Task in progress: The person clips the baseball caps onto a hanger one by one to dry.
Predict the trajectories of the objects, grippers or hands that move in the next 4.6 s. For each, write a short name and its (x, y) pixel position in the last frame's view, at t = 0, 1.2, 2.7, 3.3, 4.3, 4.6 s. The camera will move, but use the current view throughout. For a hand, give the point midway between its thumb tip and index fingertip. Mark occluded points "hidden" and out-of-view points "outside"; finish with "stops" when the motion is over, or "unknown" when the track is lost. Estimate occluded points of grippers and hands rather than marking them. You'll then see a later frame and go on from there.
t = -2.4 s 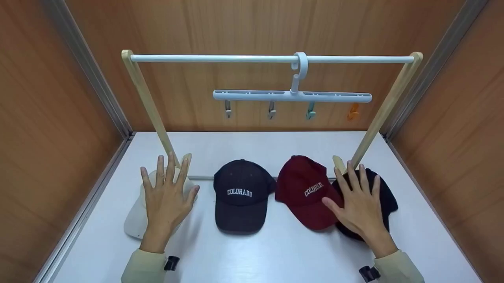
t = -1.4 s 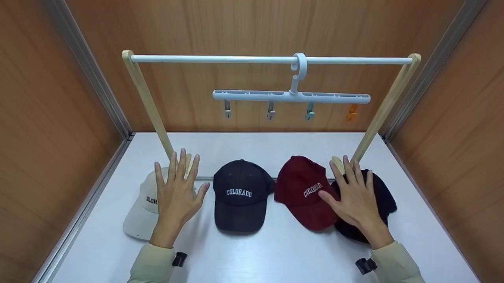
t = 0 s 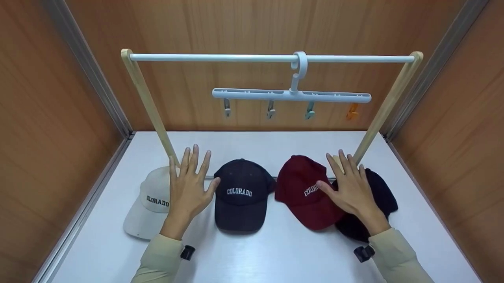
left hand: (211, 165) (225, 164) unknown

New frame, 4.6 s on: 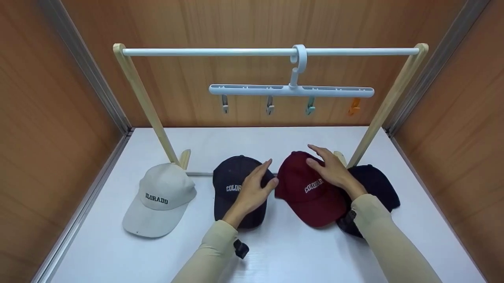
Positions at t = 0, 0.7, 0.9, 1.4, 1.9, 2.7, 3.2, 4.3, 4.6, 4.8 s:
left hand: (271, 169) (277, 173) (277, 174) (277, 176) (279, 177) (281, 175) (282, 173) (282, 170) stops
right hand: (305, 153) (304, 153) (304, 152) (303, 153) (302, 155) (301, 160) stops

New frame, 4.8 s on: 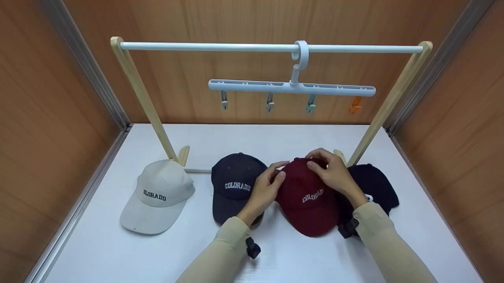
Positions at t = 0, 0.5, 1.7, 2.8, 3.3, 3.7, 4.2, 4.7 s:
burgundy Colorado baseball cap: (307, 196) (307, 194) (305, 189) (307, 184) (308, 181) (311, 179) (316, 173) (325, 167)
left hand: (283, 167) (287, 167) (292, 167) (297, 165) (301, 162) (306, 159) (312, 152) (319, 146)
right hand: (303, 161) (306, 162) (316, 164) (322, 164) (326, 163) (332, 160) (339, 154) (348, 148)

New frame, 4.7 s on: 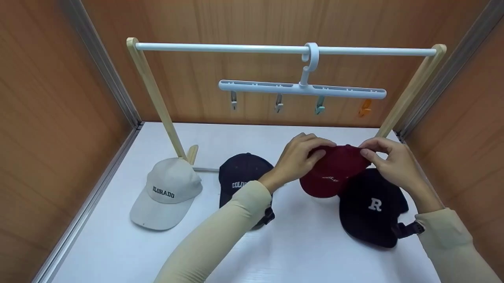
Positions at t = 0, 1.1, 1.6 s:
burgundy Colorado baseball cap: (332, 170) (345, 161) (345, 161)
left hand: (327, 148) (345, 127) (362, 107)
right hand: (357, 151) (371, 137) (369, 135)

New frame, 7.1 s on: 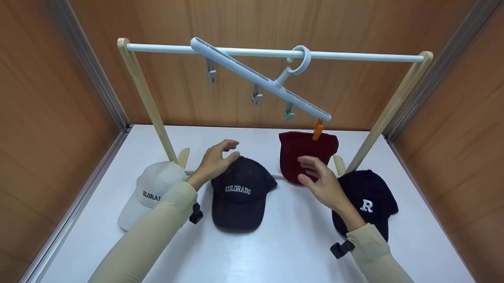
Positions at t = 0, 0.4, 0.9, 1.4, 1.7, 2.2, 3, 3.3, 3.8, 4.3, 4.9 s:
navy Colorado baseball cap: (239, 193) (239, 193) (240, 193) (240, 194) (240, 194) (243, 194) (249, 196) (252, 192) (257, 186) (260, 176) (260, 168)
left hand: (235, 148) (228, 154) (228, 157) (228, 157) (230, 157) (237, 156) (253, 162) (254, 162) (258, 157) (260, 150) (263, 142)
right hand: (295, 168) (288, 174) (283, 178) (280, 180) (279, 178) (276, 175) (269, 164) (271, 164) (275, 158) (277, 151) (280, 143)

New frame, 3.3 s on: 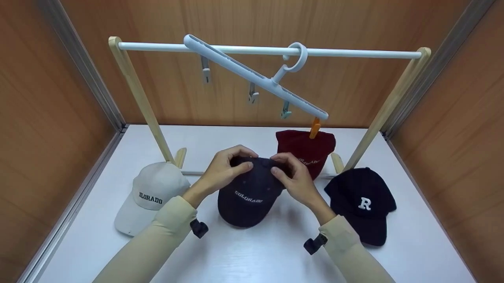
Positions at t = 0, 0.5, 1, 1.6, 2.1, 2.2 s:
navy Colorado baseball cap: (250, 192) (255, 186) (258, 176) (257, 168) stops
left hand: (251, 161) (255, 157) (258, 149) (260, 141) stops
right hand: (268, 164) (272, 157) (275, 150) (277, 142) (284, 117) (283, 112)

